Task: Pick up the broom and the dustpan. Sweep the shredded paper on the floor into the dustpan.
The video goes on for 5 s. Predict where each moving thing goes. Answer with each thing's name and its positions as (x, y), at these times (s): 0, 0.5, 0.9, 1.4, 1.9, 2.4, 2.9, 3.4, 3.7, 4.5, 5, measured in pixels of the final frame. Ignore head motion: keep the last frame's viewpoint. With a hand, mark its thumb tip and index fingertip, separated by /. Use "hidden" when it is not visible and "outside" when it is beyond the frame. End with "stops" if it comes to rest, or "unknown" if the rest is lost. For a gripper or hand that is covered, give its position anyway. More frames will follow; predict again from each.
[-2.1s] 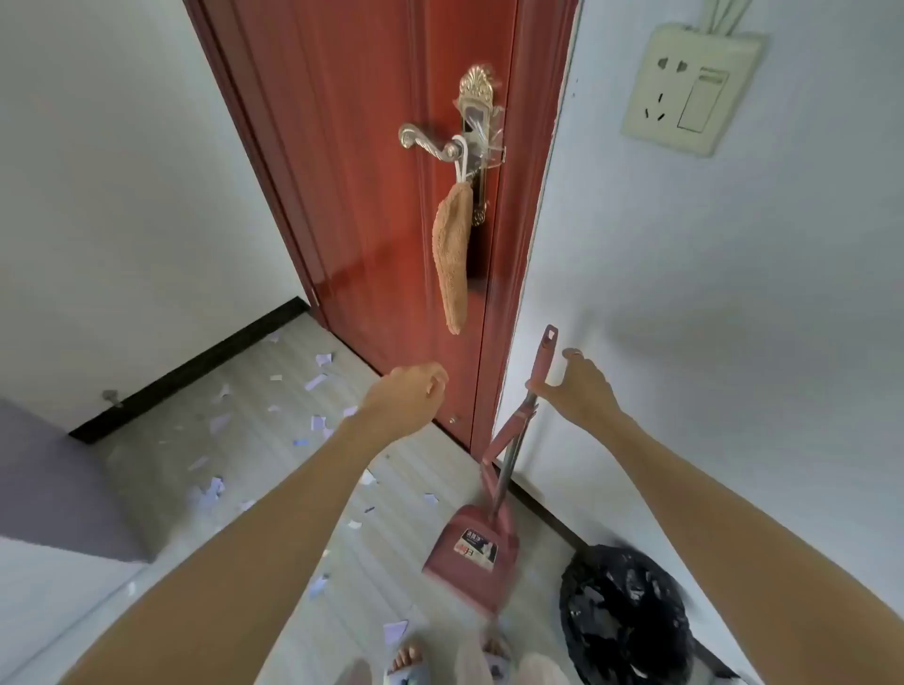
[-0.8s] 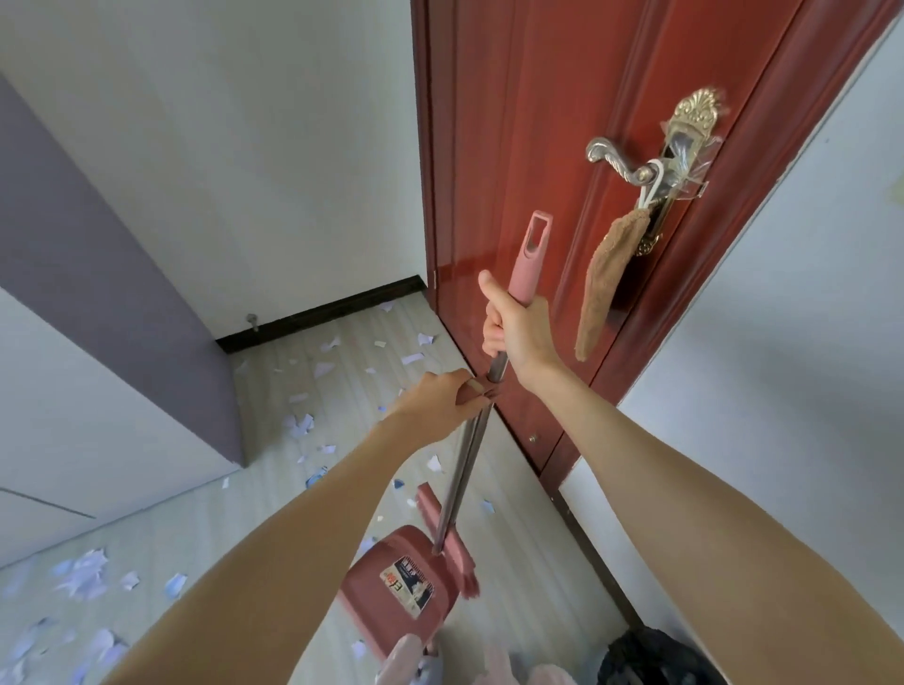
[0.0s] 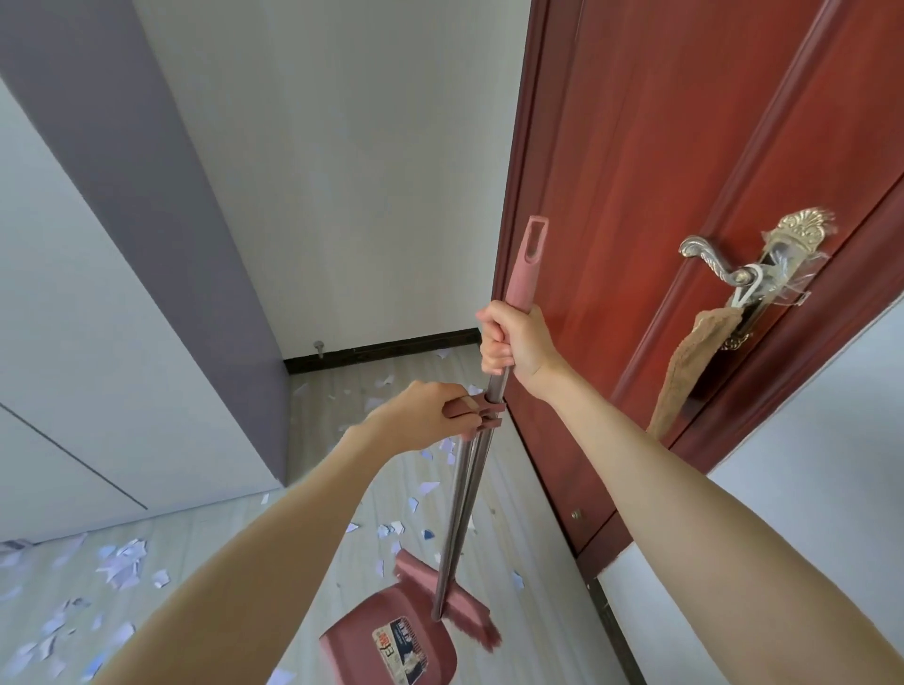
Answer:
pink broom with metal pole: (483, 438) (489, 422) (461, 437) (458, 439) (476, 393) (449, 404) (399, 399) (402, 420) (400, 412) (426, 334) (439, 309)
pink long-handled dustpan: (394, 638) (380, 632) (373, 555) (374, 555) (388, 607) (399, 565) (373, 511) (369, 506) (368, 503) (365, 442) (379, 379)
left hand: (472, 413)/(458, 432) (410, 403)/(401, 416) (360, 404)/(360, 405) (336, 396)/(333, 393) (341, 427)/(339, 434) (320, 422)/(326, 430) (320, 411)/(324, 411) (305, 419)/(270, 446) (330, 435)/(315, 426) (344, 325)/(341, 328) (365, 291)/(359, 300)
right hand: (476, 320)/(507, 337) (485, 278)/(508, 299) (451, 342)/(465, 379) (450, 336)/(453, 364) (493, 430)/(484, 422) (470, 435)/(468, 435) (408, 417)/(403, 414) (413, 442)/(407, 441) (410, 436)/(404, 436) (431, 352)/(430, 347) (447, 327)/(439, 321)

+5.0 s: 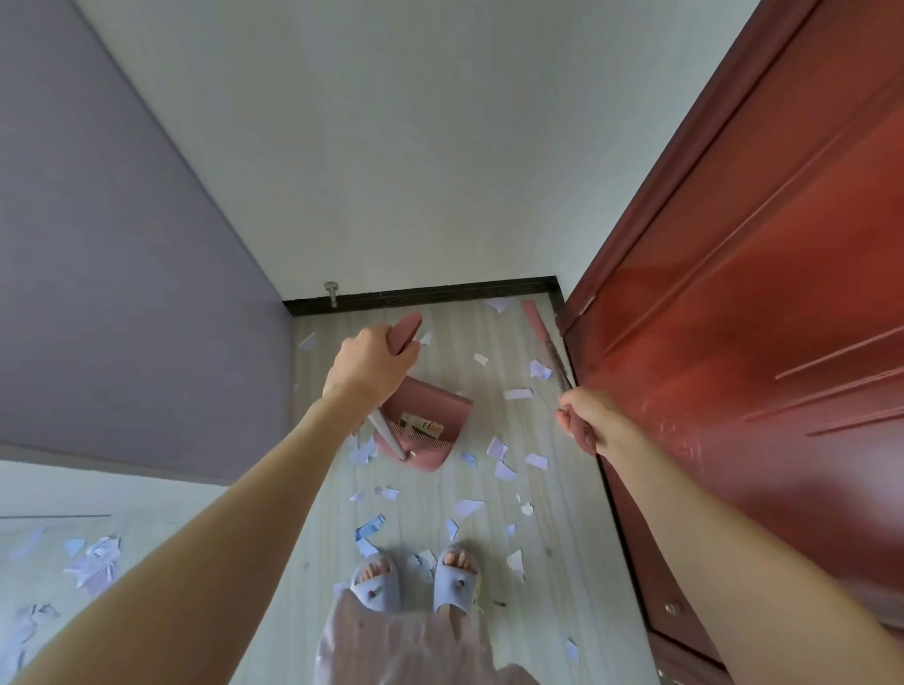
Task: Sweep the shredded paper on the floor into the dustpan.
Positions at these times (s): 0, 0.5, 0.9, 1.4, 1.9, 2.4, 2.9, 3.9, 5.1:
pink broom with metal pole: (558, 367) (530, 328) (497, 349) (501, 344) (543, 369) (470, 398) (440, 348) (326, 324) (345, 474)
pink long-handled dustpan: (420, 422) (400, 375) (383, 394) (372, 401) (399, 383) (374, 365) (304, 398) (217, 425) (196, 542)
shredded paper scraps: (473, 466) (473, 466) (473, 466) (473, 466) (473, 466) (456, 430) (412, 452) (412, 452) (366, 515)
left hand: (413, 339)/(399, 356) (385, 320)/(371, 336) (369, 327)/(356, 344) (368, 306)/(356, 323) (365, 341)/(359, 354) (311, 308)/(310, 332) (272, 336)/(263, 362) (176, 403)/(167, 420) (157, 475)/(144, 514)
right hand: (570, 410)/(568, 429) (534, 356)/(527, 345) (507, 386)/(498, 389) (549, 376)/(547, 386) (550, 411)/(547, 410) (513, 433)/(502, 444) (462, 393)/(448, 405) (361, 348)/(352, 367) (418, 489)/(417, 489)

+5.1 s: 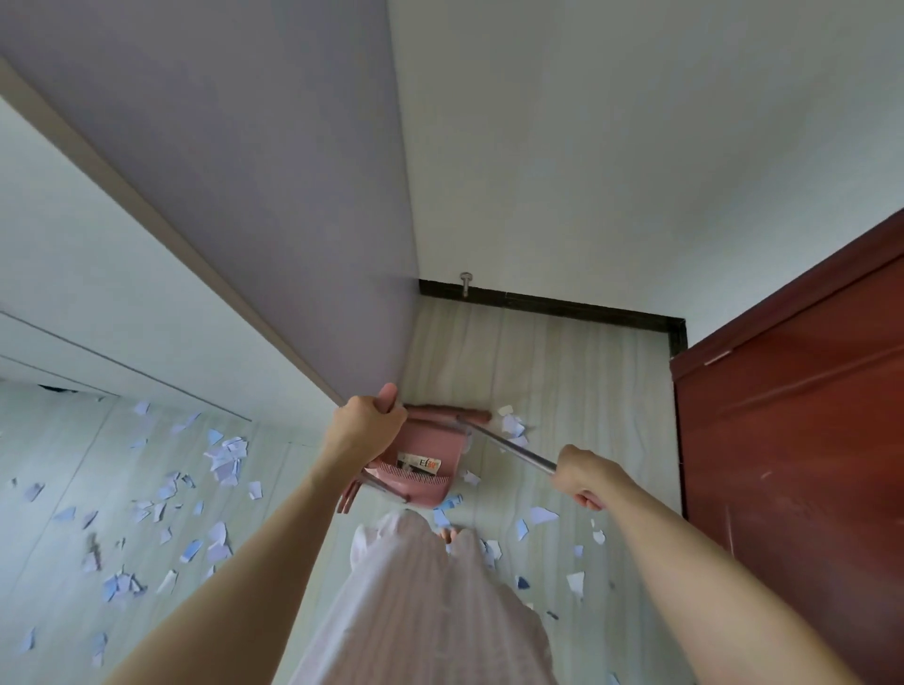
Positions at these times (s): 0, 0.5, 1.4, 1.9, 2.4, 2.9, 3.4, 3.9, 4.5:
pink broom with metal pole: (508, 446) (565, 539) (587, 566) (683, 599) (702, 630) outside outside outside outside
pink long-handled dustpan: (418, 462) (447, 631) (472, 504) (521, 504) (572, 552) (494, 632) outside outside outside
shredded paper scraps: (487, 487) (508, 531) (500, 565) (537, 604) (537, 604) (485, 587) (445, 577) stops
left hand: (397, 402)/(389, 428) (410, 492)/(400, 510) (419, 482)/(416, 509) (471, 476)/(471, 498) (495, 500)/(494, 530) (441, 578)/(435, 615) outside outside outside
right hand: (577, 479)/(568, 479) (648, 561)/(643, 570) (640, 648)/(626, 639) (731, 668)/outside outside outside outside outside outside

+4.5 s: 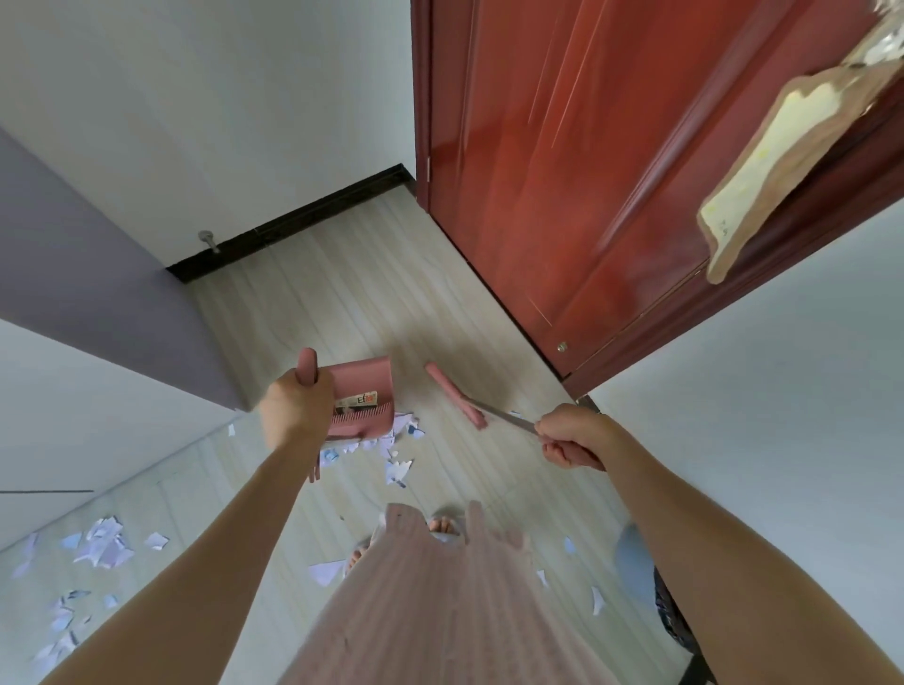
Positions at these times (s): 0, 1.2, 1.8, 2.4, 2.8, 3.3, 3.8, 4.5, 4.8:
pink broom with metal pole: (506, 417) (340, 518) (244, 466) (248, 455) (262, 441) (285, 460) (320, 461) (291, 531) (245, 554)
pink long-handled dustpan: (357, 400) (184, 592) (92, 612) (133, 589) (150, 593) (161, 586) (162, 587) (152, 592) (154, 588)
shredded paper scraps: (384, 445) (384, 445) (384, 445) (384, 445) (384, 445) (384, 445) (384, 445) (350, 467) (314, 505)
left hand: (320, 377)/(326, 394) (123, 580)/(110, 612) (34, 622)/(28, 658) (56, 625)/(51, 653) (74, 623)/(71, 655) (86, 612)/(86, 649) (102, 608)/(91, 632) (93, 565)/(81, 613) (96, 560)/(85, 601)
right hand: (547, 433)/(546, 443) (359, 548)/(342, 563) (287, 499)/(269, 526) (308, 457)/(309, 457) (319, 420)/(322, 420) (343, 450)/(347, 443) (373, 481)/(384, 482) (324, 550)/(321, 585) (281, 564)/(301, 581)

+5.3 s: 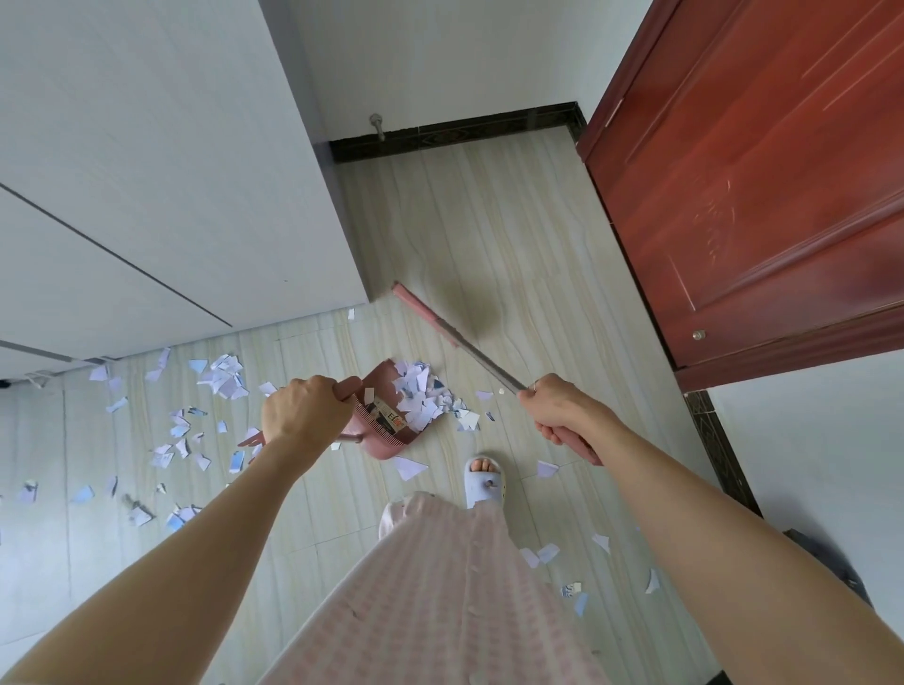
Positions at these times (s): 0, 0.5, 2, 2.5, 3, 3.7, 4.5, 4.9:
pink broom with metal pole: (492, 367) (474, 394) (459, 420) (479, 410) (447, 416) (458, 420) (480, 444) (572, 448)
pink long-handled dustpan: (394, 411) (391, 420) (389, 451) (388, 459) (382, 461) (388, 461) (405, 474) (457, 501)
shredded paper scraps: (421, 395) (391, 416) (389, 455) (391, 469) (378, 474) (387, 462) (412, 495) (476, 533)
left hand: (342, 380)/(328, 415) (349, 383)/(333, 419) (342, 415)/(324, 447) (332, 429)/(317, 466) (335, 428)/(322, 467) (340, 425)/(330, 460) (365, 445)/(355, 485) (426, 471)/(406, 508)
right hand: (527, 392)/(531, 422) (520, 411)/(533, 428) (508, 428)/(528, 446) (504, 437)/(501, 433) (494, 450)/(497, 442) (512, 431)/(509, 442) (543, 479)/(542, 486) (612, 500)/(605, 494)

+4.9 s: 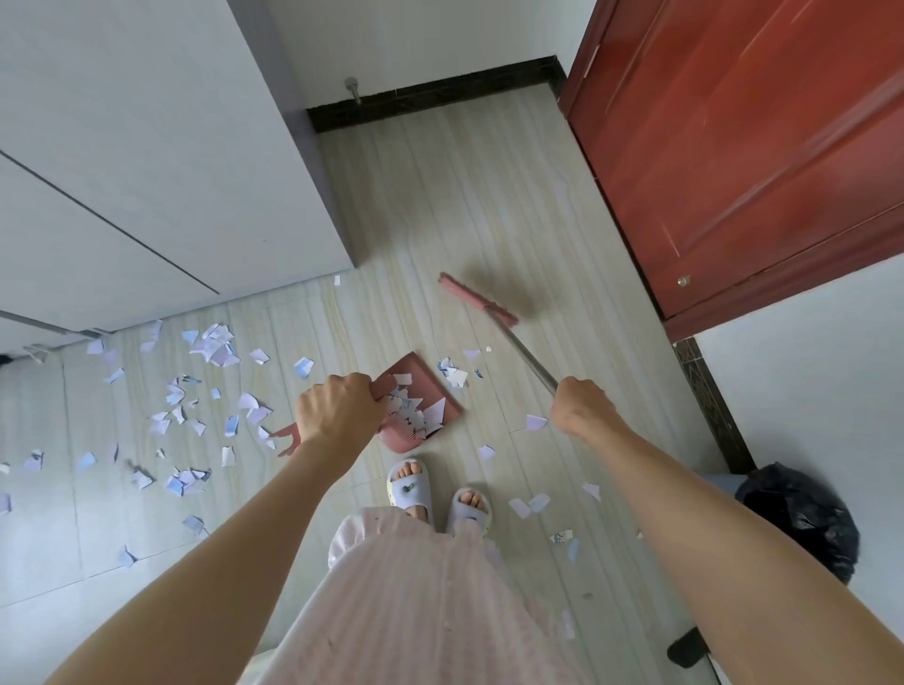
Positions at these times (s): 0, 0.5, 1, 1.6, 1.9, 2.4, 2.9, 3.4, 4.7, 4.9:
pink broom with metal pole: (531, 362) (513, 419) (522, 392) (462, 446) (522, 443) (598, 514) (655, 568) (747, 638) outside outside
pink long-handled dustpan: (411, 404) (435, 431) (421, 437) (399, 456) (411, 473) (450, 506) (511, 507) (641, 535) outside outside
shredded paper scraps: (414, 410) (437, 429) (419, 438) (400, 463) (411, 483) (450, 511) (509, 510) (639, 537) outside outside
left hand: (380, 376)/(361, 410) (393, 388)/(375, 421) (370, 411)/(360, 449) (361, 427)/(347, 453) (377, 446)/(368, 472) (386, 446)/(377, 480) (471, 456)/(461, 489) (558, 475)/(555, 504) outside outside
right hand: (569, 405)/(564, 404) (580, 444)/(579, 449) (573, 420)/(571, 425) (531, 474)/(539, 477) (580, 492)/(584, 501) (625, 581)/(623, 595) (702, 669)/(683, 649) outside outside outside

